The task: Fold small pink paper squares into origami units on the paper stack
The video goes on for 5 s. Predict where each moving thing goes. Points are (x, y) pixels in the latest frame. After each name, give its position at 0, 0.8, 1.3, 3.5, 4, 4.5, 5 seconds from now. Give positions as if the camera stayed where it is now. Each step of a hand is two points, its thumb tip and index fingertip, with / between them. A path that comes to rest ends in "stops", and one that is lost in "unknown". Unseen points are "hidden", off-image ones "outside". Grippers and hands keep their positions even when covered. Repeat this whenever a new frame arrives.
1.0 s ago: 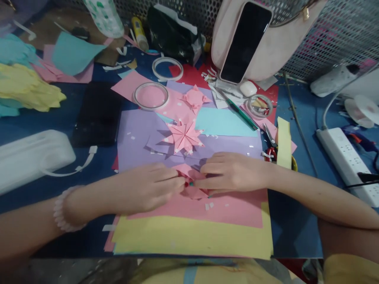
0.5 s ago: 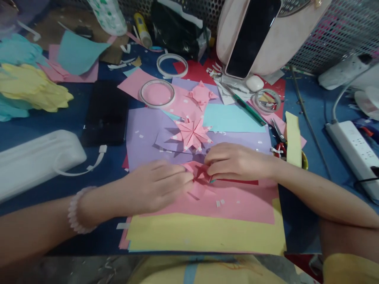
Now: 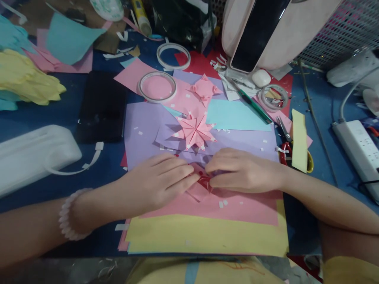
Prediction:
partly folded pink paper square: (200, 184) (201, 187) (198, 187) (207, 184) (213, 174) (207, 173) (210, 175)
right hand: (210, 181)/(212, 186) (211, 196)/(212, 192) (206, 184)/(212, 188) (223, 181)/(221, 182) (226, 175)/(222, 174) (225, 175)/(221, 176) (223, 179)/(213, 177)

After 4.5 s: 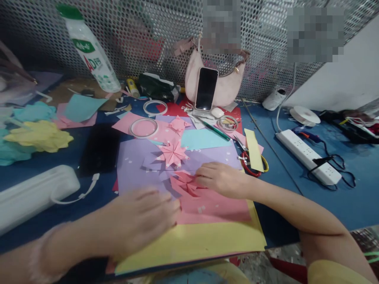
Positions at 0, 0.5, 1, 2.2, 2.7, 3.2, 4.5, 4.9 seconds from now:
partly folded pink paper square: (185, 185) (185, 184) (184, 189) stops
right hand: (198, 183)/(197, 185) (195, 185)/(189, 187) (193, 190)/(188, 193) (190, 189)/(196, 194) (188, 189)/(192, 197) (191, 192)/(195, 194) (189, 190)/(190, 187) (189, 187)/(187, 192)

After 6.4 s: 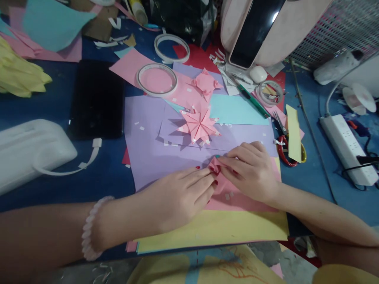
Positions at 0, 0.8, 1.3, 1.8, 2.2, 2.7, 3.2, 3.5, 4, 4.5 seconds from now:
partly folded pink paper square: (215, 168) (214, 170) (215, 175) (216, 175) (216, 176) (217, 177) (220, 172) (222, 174) stops
left hand: (203, 197)/(213, 187) (201, 198)/(214, 185) (202, 197)/(214, 187) (201, 198)/(212, 188) (200, 198)/(211, 187) (196, 199)/(211, 187) (203, 196)/(213, 187) (204, 197)/(214, 186) (203, 194)/(211, 188) (196, 191)/(213, 186)
right hand: (220, 159)/(217, 164) (220, 182)/(211, 165) (220, 200)/(206, 166) (225, 200)/(206, 165) (224, 205)/(206, 165) (226, 213)/(207, 162) (231, 167)/(217, 156) (240, 176)/(229, 177) (237, 175)/(234, 176) (234, 181)/(237, 181)

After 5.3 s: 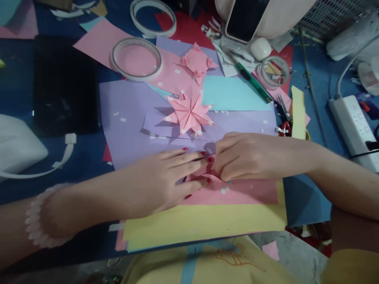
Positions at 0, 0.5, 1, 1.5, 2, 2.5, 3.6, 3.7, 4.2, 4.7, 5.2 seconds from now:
partly folded pink paper square: (210, 174) (209, 176) (212, 172) (211, 172) (215, 173) (216, 174) (216, 173) (216, 173) (218, 174) (224, 180) (218, 182)
left hand: (193, 189)/(205, 183) (190, 189)/(208, 183) (185, 189)/(212, 182) (189, 197)/(209, 182) (200, 210)/(212, 184) (207, 217)/(213, 186) (205, 209)/(213, 185) (205, 208)/(213, 183) (206, 220)/(218, 193) (202, 212)/(216, 198) (206, 221)/(221, 211)
right hand: (218, 181)/(230, 186) (219, 177)/(218, 190) (223, 182)/(217, 175) (223, 209)/(213, 186) (232, 186)/(223, 181) (234, 182)/(229, 186) (231, 181)/(230, 184) (230, 182)/(230, 185) (237, 176)/(225, 178) (232, 174)/(229, 176) (230, 180)/(219, 179)

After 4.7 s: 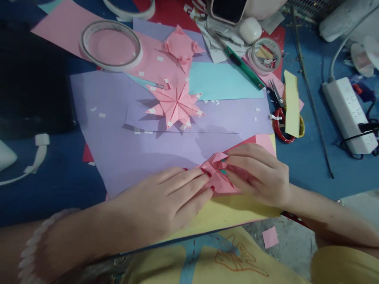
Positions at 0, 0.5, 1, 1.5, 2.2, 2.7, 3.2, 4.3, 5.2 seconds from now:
partly folded pink paper square: (217, 172) (211, 175) (209, 173) (207, 174) (217, 166) (215, 161) (214, 162) (209, 166) (209, 168)
left hand: (195, 206)/(210, 191) (201, 216)/(216, 204) (203, 224)/(217, 201) (209, 233)/(219, 203) (192, 183)/(202, 173) (193, 192)/(210, 182) (187, 197)/(208, 188) (181, 197)/(195, 186) (184, 196)/(197, 185)
right hand: (224, 166)/(222, 168) (223, 171)/(211, 172) (218, 167)/(210, 170) (216, 173)/(209, 173) (222, 179)/(216, 179) (234, 181)/(221, 179) (231, 154)/(224, 159) (224, 165)/(222, 174) (223, 174)/(218, 183)

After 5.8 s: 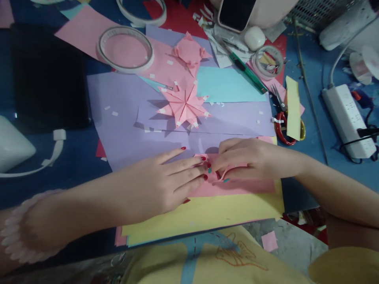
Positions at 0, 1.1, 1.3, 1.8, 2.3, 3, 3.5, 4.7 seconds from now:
left hand: (193, 194)/(203, 181) (192, 196)/(204, 183) (190, 197)/(207, 182) (193, 216)/(205, 180) (197, 213)/(211, 186) (196, 211)/(211, 184) (196, 211)/(214, 184) (200, 214)/(213, 184)
right hand: (218, 177)/(212, 181) (230, 191)/(213, 186) (230, 195)/(214, 185) (224, 199)/(208, 184) (221, 210)/(210, 183) (219, 207)/(212, 180) (226, 203)/(215, 182) (224, 168)/(215, 157)

